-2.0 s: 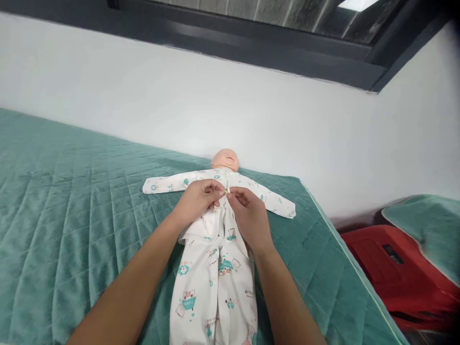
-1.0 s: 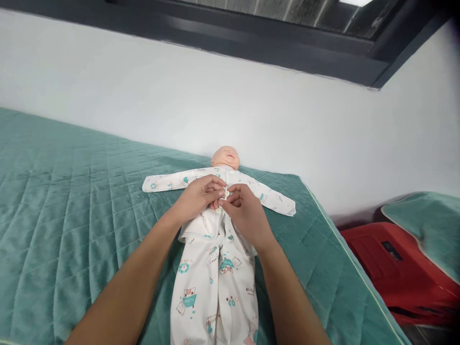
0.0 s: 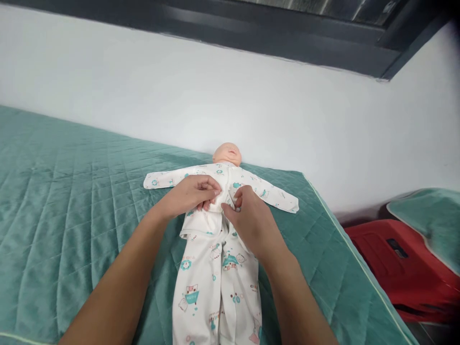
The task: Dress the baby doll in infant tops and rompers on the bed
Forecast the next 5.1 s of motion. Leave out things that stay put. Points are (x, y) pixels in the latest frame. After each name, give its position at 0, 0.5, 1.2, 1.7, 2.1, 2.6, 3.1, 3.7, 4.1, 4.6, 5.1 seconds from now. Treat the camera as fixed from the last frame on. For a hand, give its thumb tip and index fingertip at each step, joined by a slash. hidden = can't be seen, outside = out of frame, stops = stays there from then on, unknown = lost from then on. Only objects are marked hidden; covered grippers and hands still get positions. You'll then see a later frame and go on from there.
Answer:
white baby top with teal prints: (225, 190) (225, 191) (226, 193) (226, 193) (225, 193) (223, 192) (224, 192) (221, 200) (221, 206) (223, 211) (224, 201)
left hand: (221, 192)/(222, 194) (223, 210)/(219, 211) (231, 202)/(224, 206) (232, 204)/(229, 208) (231, 207)/(227, 211) (218, 212)/(225, 212) (218, 211)/(221, 205) (200, 200)/(198, 202) (186, 234)/(191, 226) (180, 247)/(182, 250) (160, 195)/(157, 176)
right hand: (227, 204)/(236, 202) (230, 209)/(251, 224) (233, 196)/(240, 217) (231, 195)/(231, 219) (234, 194)/(232, 211) (234, 194)/(233, 210) (234, 193)/(234, 210) (239, 198)/(235, 202) (219, 241)/(204, 233) (227, 243)/(217, 246) (270, 208)/(268, 196)

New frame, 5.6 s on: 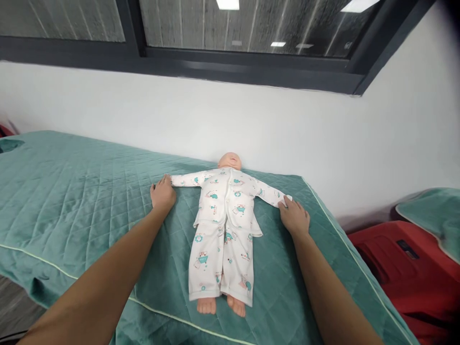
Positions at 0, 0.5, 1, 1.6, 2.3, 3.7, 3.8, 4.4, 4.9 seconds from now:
white baby pants with teal prints: (222, 258) (222, 258) (222, 258) (222, 258) (222, 258) (221, 247) (220, 247) (220, 254) (222, 246)
left hand: (169, 186)/(170, 175) (166, 194)/(165, 184) (191, 225)/(190, 210) (196, 221)/(198, 220) (199, 229)/(209, 223) (196, 300)/(197, 281) (198, 299)/(196, 279) (185, 312)/(188, 286) (220, 292)/(224, 289)
right hand: (282, 202)/(284, 196) (277, 211)/(286, 202) (254, 236)/(253, 226) (254, 231)/(253, 230) (256, 237)/(254, 225) (211, 297)/(206, 300) (209, 298)/(206, 305) (232, 319)/(227, 305) (239, 297)/(240, 300)

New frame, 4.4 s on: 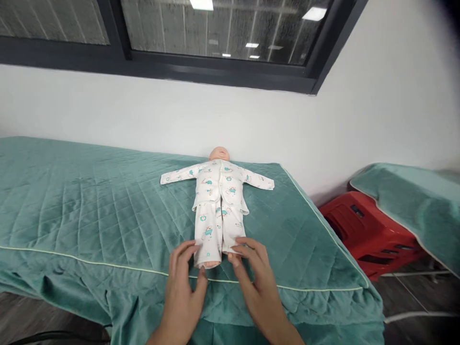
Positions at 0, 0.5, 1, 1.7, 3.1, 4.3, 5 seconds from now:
white baby top with teal prints: (220, 184) (220, 184) (220, 184) (220, 184) (224, 175) (223, 178) (221, 174)
left hand: (200, 265)/(201, 247) (225, 248)/(227, 246) (220, 259)/(225, 255) (189, 191)/(192, 191) (206, 169)/(209, 178) (179, 171)/(171, 166) (203, 183)/(208, 186)
right hand: (236, 259)/(232, 251) (239, 252)/(240, 253) (252, 264)/(247, 264) (257, 201)/(255, 199) (241, 175)/(242, 176) (275, 173)/(281, 170) (229, 184)/(225, 175)

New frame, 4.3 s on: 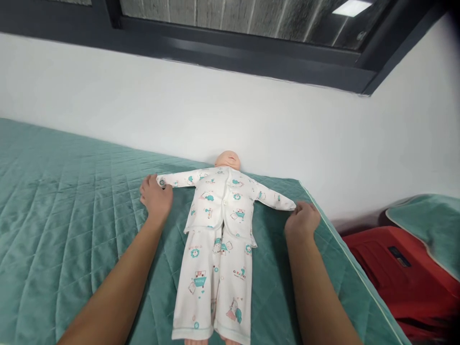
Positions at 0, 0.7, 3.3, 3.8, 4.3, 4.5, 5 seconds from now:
cream baby garment with green prints: hidden hidden hidden (346, 255) (309, 259) (323, 261) (323, 261)
left hand: (166, 183)/(157, 174) (192, 211)/(200, 217) unknown
right hand: (297, 201)/(305, 196) (231, 218)/(227, 203) unknown

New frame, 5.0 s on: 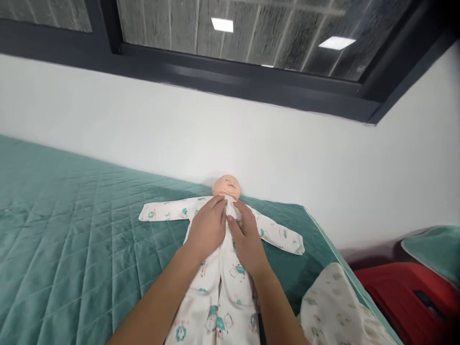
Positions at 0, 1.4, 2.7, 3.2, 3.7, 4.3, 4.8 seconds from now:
white baby top with teal prints: (224, 228) (224, 236) (223, 235) (223, 235) (224, 235) (224, 235) (221, 243)
left hand: (223, 209)/(230, 203) (223, 209)/(230, 203) (223, 209)/(232, 203) (224, 208)/(230, 203) (224, 209)/(231, 206) (228, 210)/(231, 217) (227, 225)/(232, 229)
right hand: (232, 217)/(233, 204) (230, 216)/(227, 203) (232, 215)/(230, 204) (231, 216)/(228, 206) (231, 215)/(229, 211) (235, 214)/(239, 212) (231, 242)/(233, 225)

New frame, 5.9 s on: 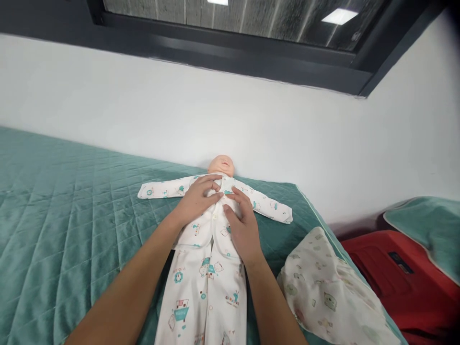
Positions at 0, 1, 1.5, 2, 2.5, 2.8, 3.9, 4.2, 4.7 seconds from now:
left hand: (222, 193)/(221, 196) (214, 209)/(217, 215) (210, 218)/(218, 216) (214, 219)/(219, 214) (218, 215)/(216, 215) (218, 218)/(214, 217) (185, 185)/(182, 191) (191, 188)/(184, 189) (165, 191)/(169, 187)
right hand: (227, 205)/(226, 196) (220, 213)/(227, 189) (218, 216)/(225, 190) (218, 215)/(224, 192) (218, 214)/(219, 211) (231, 208)/(234, 209) (256, 201)/(261, 199) (241, 201)/(251, 195) (249, 208)/(254, 197)

